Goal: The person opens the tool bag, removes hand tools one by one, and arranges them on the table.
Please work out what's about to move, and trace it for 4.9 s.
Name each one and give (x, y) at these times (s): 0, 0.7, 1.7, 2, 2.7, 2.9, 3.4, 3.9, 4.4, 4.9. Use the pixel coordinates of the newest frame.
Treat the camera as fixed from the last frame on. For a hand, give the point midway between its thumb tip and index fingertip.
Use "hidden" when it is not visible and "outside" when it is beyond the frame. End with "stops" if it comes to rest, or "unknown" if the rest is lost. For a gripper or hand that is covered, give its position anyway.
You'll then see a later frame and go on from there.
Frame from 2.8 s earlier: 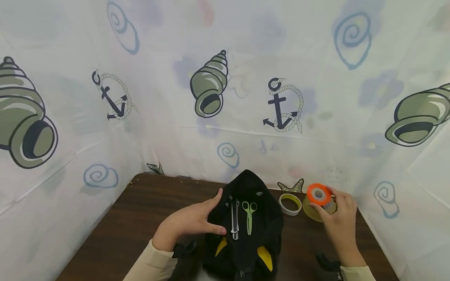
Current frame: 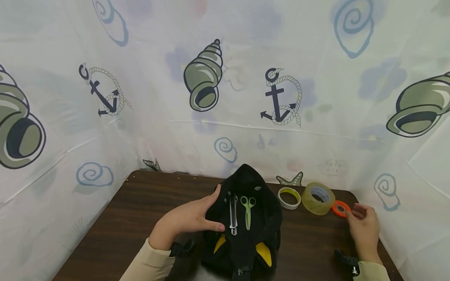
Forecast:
right hand: (346, 207) (342, 197) (295, 200) (277, 200) (232, 195) (225, 194) (222, 200) (222, 199) (224, 202) (226, 199)

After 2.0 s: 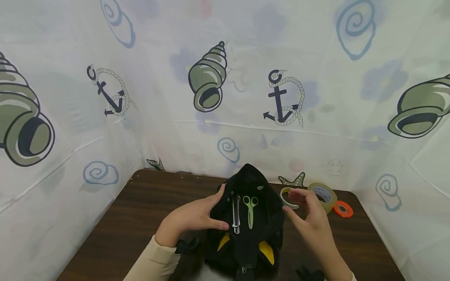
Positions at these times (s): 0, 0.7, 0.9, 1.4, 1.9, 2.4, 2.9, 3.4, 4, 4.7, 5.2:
blue glue stick with white end: hidden hidden hidden hidden hidden (230, 204) (232, 203) (239, 201) (263, 196) (300, 209) (300, 219)
right hand: (280, 199) (236, 194) (229, 193) (225, 199) (225, 198) (227, 201) (229, 198) (235, 192) (257, 184) (294, 195) (294, 209)

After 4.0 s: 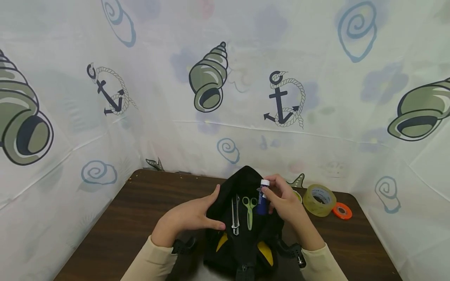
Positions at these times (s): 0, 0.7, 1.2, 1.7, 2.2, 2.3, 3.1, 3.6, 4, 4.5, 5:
blue glue stick with white end: (264, 197) (300, 211) (301, 221) (300, 227) (298, 226) stops
right hand: (256, 185) (294, 197) (293, 210) (290, 219) (288, 222) (288, 221) (291, 215) (290, 208) (289, 208) (276, 214) (258, 212)

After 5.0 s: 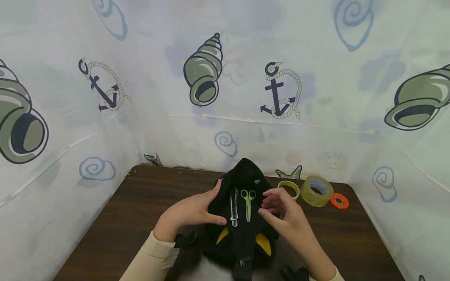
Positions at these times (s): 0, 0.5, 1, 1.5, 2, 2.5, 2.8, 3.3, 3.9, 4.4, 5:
silver and black utility knife: (234, 208) (234, 208) (234, 208) (234, 208) (234, 208) (234, 208) (231, 212) (234, 209) (233, 200) (239, 194) (267, 183)
right hand: (255, 203) (239, 196) (232, 184) (229, 185) (229, 192) (227, 196) (227, 199) (229, 201) (227, 194) (236, 179) (263, 163)

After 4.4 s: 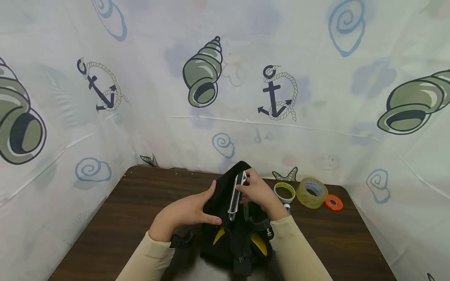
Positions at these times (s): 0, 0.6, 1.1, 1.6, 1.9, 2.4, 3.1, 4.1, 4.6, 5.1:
silver and black utility knife: (236, 195) (264, 184) (294, 192) (309, 207) (308, 218) (309, 223) (311, 219) (314, 217) stops
right hand: (233, 180) (259, 165) (288, 175) (302, 192) (301, 203) (300, 210) (302, 207) (297, 196) (276, 198) (257, 194)

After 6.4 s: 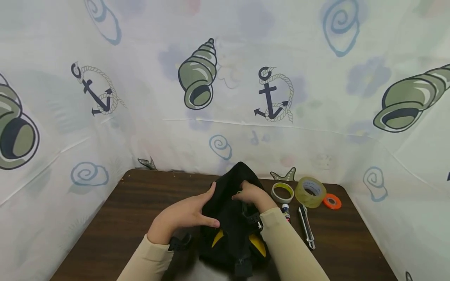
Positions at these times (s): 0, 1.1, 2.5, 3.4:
light green scissors: hidden (236, 208) (237, 200) (285, 207)
right hand: (230, 191) (231, 204) (229, 190) (280, 194)

